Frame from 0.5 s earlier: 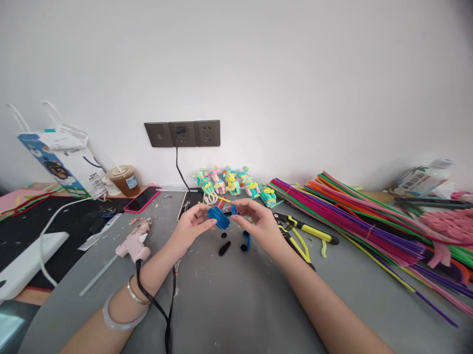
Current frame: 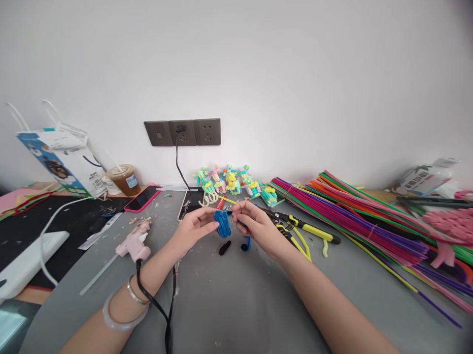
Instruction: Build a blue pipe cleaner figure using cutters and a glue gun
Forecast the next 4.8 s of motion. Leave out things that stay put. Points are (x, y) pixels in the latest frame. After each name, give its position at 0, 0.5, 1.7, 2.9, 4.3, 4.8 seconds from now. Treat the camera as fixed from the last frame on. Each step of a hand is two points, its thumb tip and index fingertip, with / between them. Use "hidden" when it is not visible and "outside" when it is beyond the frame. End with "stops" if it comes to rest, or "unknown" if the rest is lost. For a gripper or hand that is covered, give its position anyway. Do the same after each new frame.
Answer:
right hand: (234, 214)/(234, 212) (227, 216)/(231, 223) (223, 223)/(223, 221) (223, 221)/(227, 222) stops

